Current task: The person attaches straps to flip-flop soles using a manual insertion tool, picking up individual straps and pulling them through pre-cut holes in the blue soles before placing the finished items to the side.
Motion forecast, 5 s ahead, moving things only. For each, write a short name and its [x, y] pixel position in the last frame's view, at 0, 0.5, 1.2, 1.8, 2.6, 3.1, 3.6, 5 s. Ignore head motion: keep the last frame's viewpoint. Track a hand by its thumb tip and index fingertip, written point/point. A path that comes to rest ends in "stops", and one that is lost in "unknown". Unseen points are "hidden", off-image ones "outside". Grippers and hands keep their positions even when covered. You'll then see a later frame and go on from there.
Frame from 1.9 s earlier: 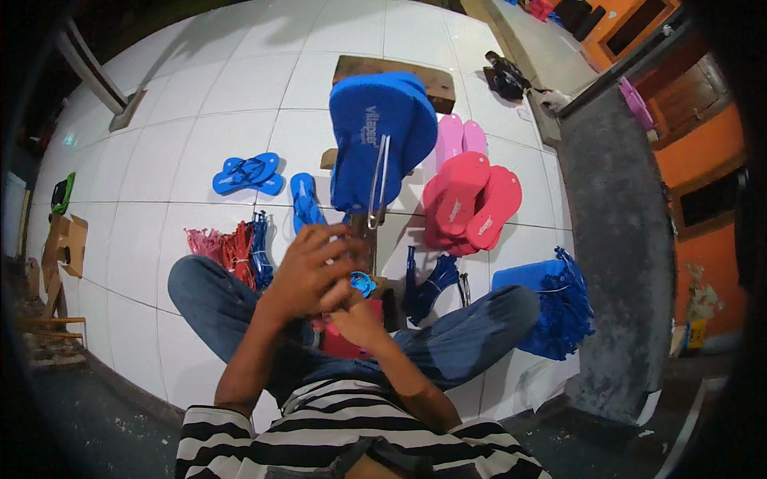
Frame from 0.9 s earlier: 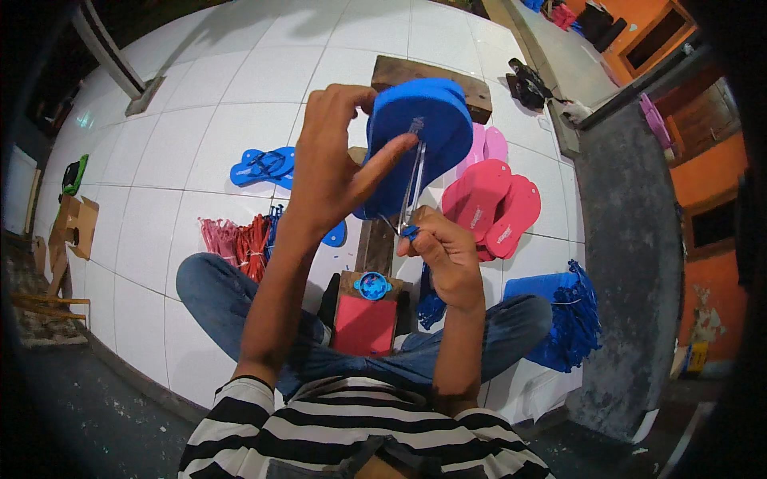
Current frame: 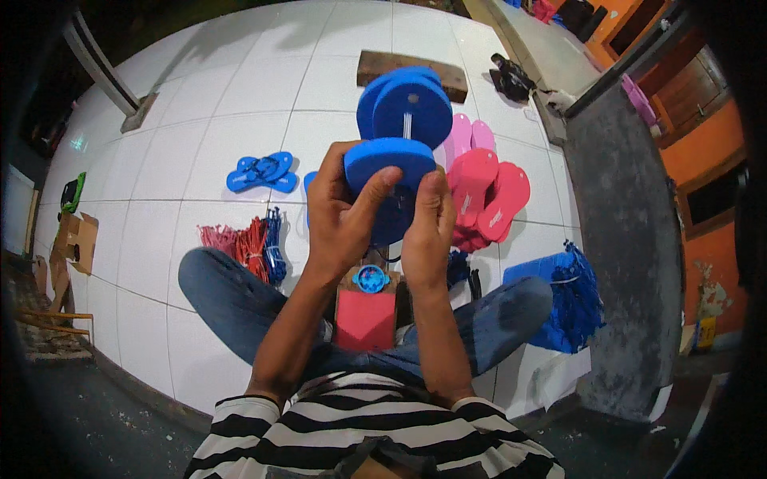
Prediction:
blue flip-flop: [388, 186] [385, 338] [367, 304] [369, 281] [401, 261] [350, 276] [273, 241] [339, 220]
blue flip-flop: [312, 194] [312, 194] [312, 194] [312, 194] [312, 194] [312, 194] [312, 194] [342, 237]
left hand: [396, 168]/[378, 147] [392, 369]/[387, 359] [365, 324]/[358, 308] [370, 280]/[376, 269] [375, 229]/[385, 230] [334, 272]/[333, 265] [292, 280]/[280, 259] [320, 251]/[333, 243]
right hand: [434, 172]/[405, 154] [381, 356]/[408, 303] [368, 309]/[383, 271] [385, 285]/[389, 265] [415, 253]/[417, 230] [360, 269]/[353, 253] [313, 243]/[335, 217] [357, 322]/[384, 265]

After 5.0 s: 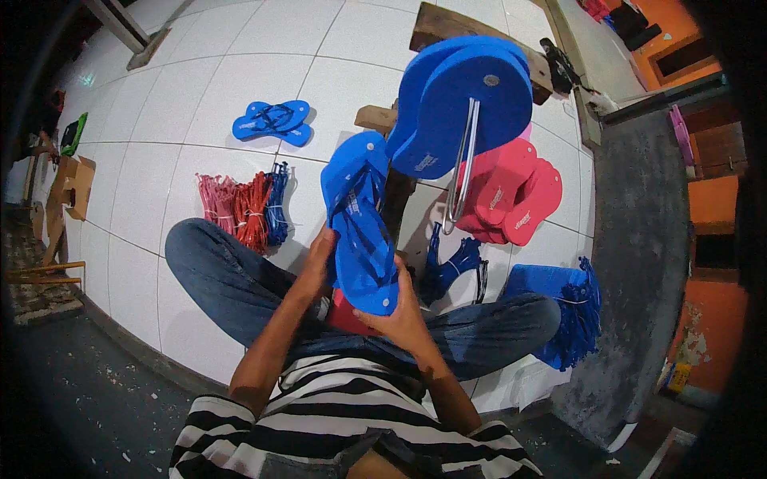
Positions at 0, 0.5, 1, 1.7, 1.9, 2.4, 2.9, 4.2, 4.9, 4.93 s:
blue flip-flop: [356, 198] [359, 210] [299, 121] [320, 126] stops
blue flip-flop: [364, 243] [346, 212] [296, 126] [310, 129] stops
blue Y-shaped strap: [434, 251] [434, 251] [434, 251] [434, 251] [440, 257] [470, 295] [491, 335] [521, 336] [400, 258] [400, 255]
blue Y-shaped strap: hidden hidden hidden hidden hidden [407, 271] [395, 290] [398, 293] [367, 260] [367, 261]
left hand: [328, 227]/[342, 215] [347, 256]/[344, 238] [315, 132]/[291, 135] [360, 194]/[364, 190] [392, 214]/[395, 210] [425, 242]/[425, 231] [412, 245]/[413, 240] [394, 274]/[397, 261] [367, 187]/[378, 188] [367, 183]/[380, 186]
right hand: [359, 310]/[397, 252] [337, 285]/[382, 230] [377, 251]/[390, 228] [428, 231]/[438, 232] [425, 248]/[434, 246] [417, 258]/[421, 260] [421, 249]/[414, 251] [463, 224]/[429, 207] [385, 261]/[381, 254] [388, 259]/[380, 254]

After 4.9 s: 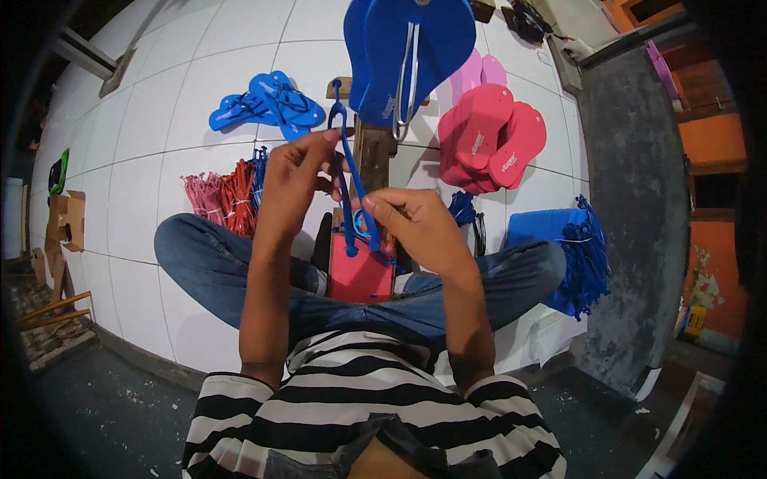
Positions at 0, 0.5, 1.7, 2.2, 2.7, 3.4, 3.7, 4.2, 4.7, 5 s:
blue Y-shaped strap: [350, 171] [356, 177] [362, 243] [370, 253] [364, 247] [355, 216] [329, 224] [336, 221] [339, 172] [348, 179]
blue Y-shaped strap: [346, 216] [353, 207] hidden hidden hidden hidden [311, 195] [306, 207] [301, 219] [301, 219]
left hand: [332, 136]/[348, 140] [337, 127]/[352, 138] [356, 250]/[351, 239] [381, 257]/[390, 239] [380, 263]/[383, 251] [342, 235]/[341, 221] [333, 218]/[334, 214] [335, 209]/[336, 208] [324, 134]/[332, 136] [334, 136]/[342, 141]
right hand: [367, 210]/[360, 209] [376, 193]/[355, 205] [382, 242]/[386, 214] [462, 214]/[438, 162] [433, 133]/[412, 85] [420, 167]/[419, 136] [383, 158]/[391, 138] [354, 200]/[339, 193] [362, 208]/[351, 209] [371, 204]/[358, 206]

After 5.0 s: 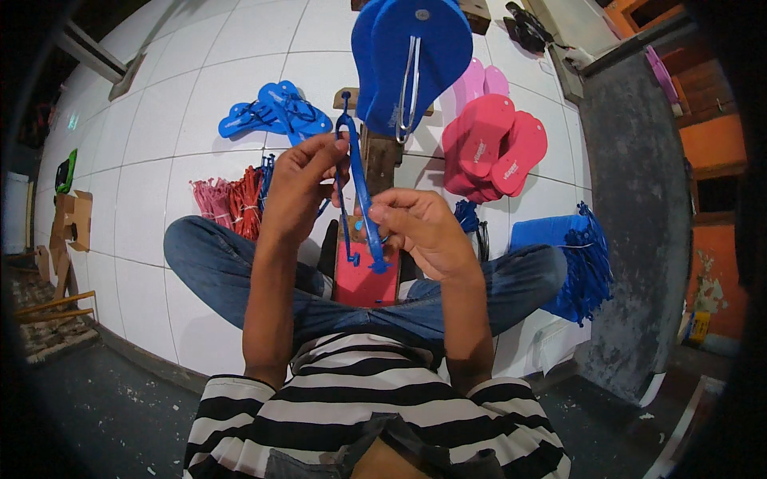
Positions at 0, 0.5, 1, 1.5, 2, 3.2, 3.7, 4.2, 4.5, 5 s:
blue flip-flop sole: [415, 57] [415, 57] [418, 59] [419, 83] stops
blue Y-shaped strap: [357, 182] [409, 195] [432, 187] [416, 196] [416, 196] [477, 193] [485, 205] [478, 202] [467, 187] [454, 167]
small round light-blue cup: [375, 228] [375, 228] [375, 228] [375, 228] [375, 228] [375, 228] [362, 214] [370, 226] stops
left hand: [344, 142]/[351, 148] [401, 216]/[403, 188] [399, 26]/outside [408, 72]/[401, 37] [402, 70]/[395, 31] [394, 213]/[390, 193] [358, 208]/[359, 198] [355, 207]/[357, 204] [347, 175]/[353, 173] [381, 57]/[388, 25]
right hand: [378, 207]/[365, 209] [412, 176]/[417, 160] [412, 162]/[419, 136] [446, 95]/[473, 67] [435, 197]/[440, 201] [504, 161]/[492, 141] [506, 173]/[494, 158] [476, 178]/[467, 163] [441, 178]/[445, 163] [416, 161]/[426, 142]

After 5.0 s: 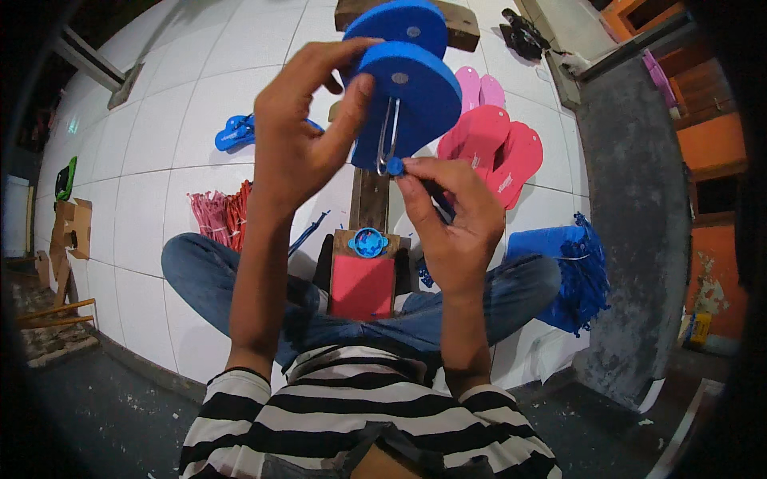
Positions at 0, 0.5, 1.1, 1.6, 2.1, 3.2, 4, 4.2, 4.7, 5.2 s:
blue flip-flop sole: [401, 104] [391, 112] [397, 97] [400, 87] [398, 140] [459, 192] [413, 215] [422, 207] [414, 71] [413, 81]
blue Y-shaped strap: [434, 201] [434, 204] [433, 208] [426, 173] hidden [404, 262] [380, 217] [375, 206] [361, 180] [384, 199]
left hand: [365, 80]/[371, 46] [399, 73]/[396, 38] [398, 58]/[388, 27] [394, 62]/[388, 33] [385, 135]/[382, 105] [341, 223]/[331, 181] [370, 209]/[365, 171] [376, 190]/[360, 142] [368, 69]/[346, 75] [380, 242]/[375, 234]
right hand: [403, 185]/[412, 167] [404, 184]/[397, 170] [402, 189]/[407, 174] [408, 159]/[411, 140] [403, 142]/[419, 110] [461, 213]/[448, 182] [390, 217]/[428, 166] [396, 215]/[440, 142] [414, 100]/[502, 77] [386, 240]/[388, 230]

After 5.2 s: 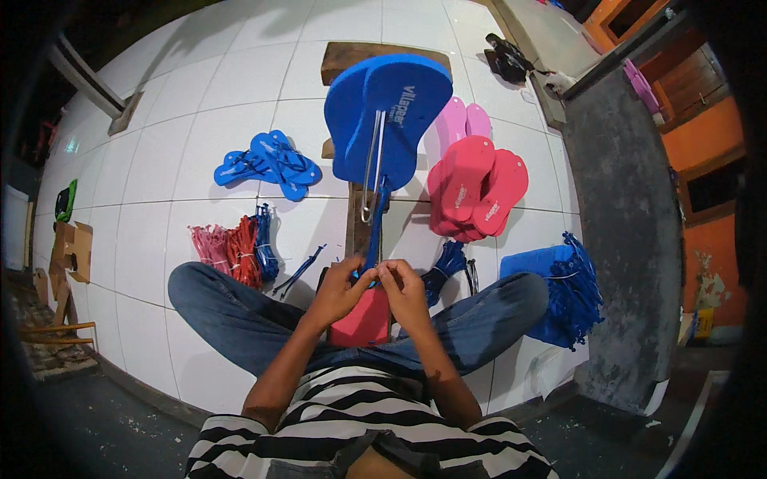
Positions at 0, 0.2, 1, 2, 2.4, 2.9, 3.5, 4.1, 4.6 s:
blue flip-flop sole: [399, 120] [399, 120] [399, 120] [391, 121] [395, 163] [396, 194] [387, 287] [361, 296] [370, 258]
blue Y-shaped strap: [375, 234] [377, 233] [395, 243] [383, 247] [387, 237] [358, 332] [346, 361] [343, 294] [360, 283]
left hand: [373, 274]/[368, 266] [369, 280]/[363, 272] [379, 231]/[380, 238] [395, 115]/[383, 82] [366, 161]/[367, 128] [387, 162]/[394, 169] [381, 299]/[381, 270] [355, 257]/[341, 245] [363, 265]/[362, 235]
right hand: [379, 271]/[380, 261] [373, 273]/[373, 268] [391, 238]/[380, 217] [384, 192]/[378, 183] [425, 194]/[443, 167] [396, 188]/[394, 166] [371, 291]/[402, 249] [352, 294]/[362, 294] [388, 264]/[395, 237]

